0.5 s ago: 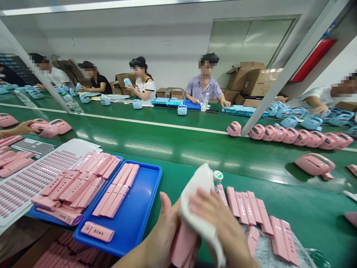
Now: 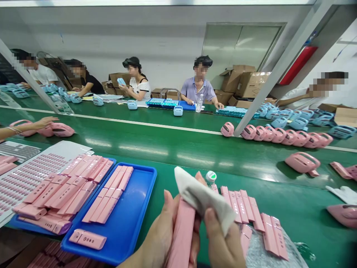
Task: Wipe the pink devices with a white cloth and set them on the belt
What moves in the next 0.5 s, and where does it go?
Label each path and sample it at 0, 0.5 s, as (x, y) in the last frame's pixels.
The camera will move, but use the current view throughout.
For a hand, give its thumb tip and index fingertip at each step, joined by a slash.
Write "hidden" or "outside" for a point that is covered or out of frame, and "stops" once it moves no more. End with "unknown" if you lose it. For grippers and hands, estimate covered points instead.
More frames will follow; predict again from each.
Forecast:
white cloth: (208, 197) (221, 189)
slim pink device: (182, 232) (175, 215)
left hand: (167, 190)/(199, 213) (169, 183)/(189, 208)

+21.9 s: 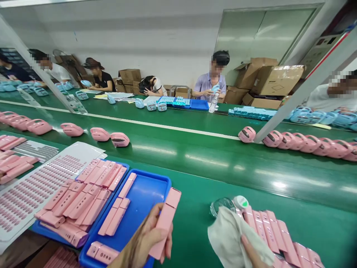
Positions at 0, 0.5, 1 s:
white cloth: hidden (217, 263) (299, 240)
slim pink device: (165, 222) (225, 236) outside
left hand: (169, 229)/(171, 216) (199, 233)/(226, 261) outside

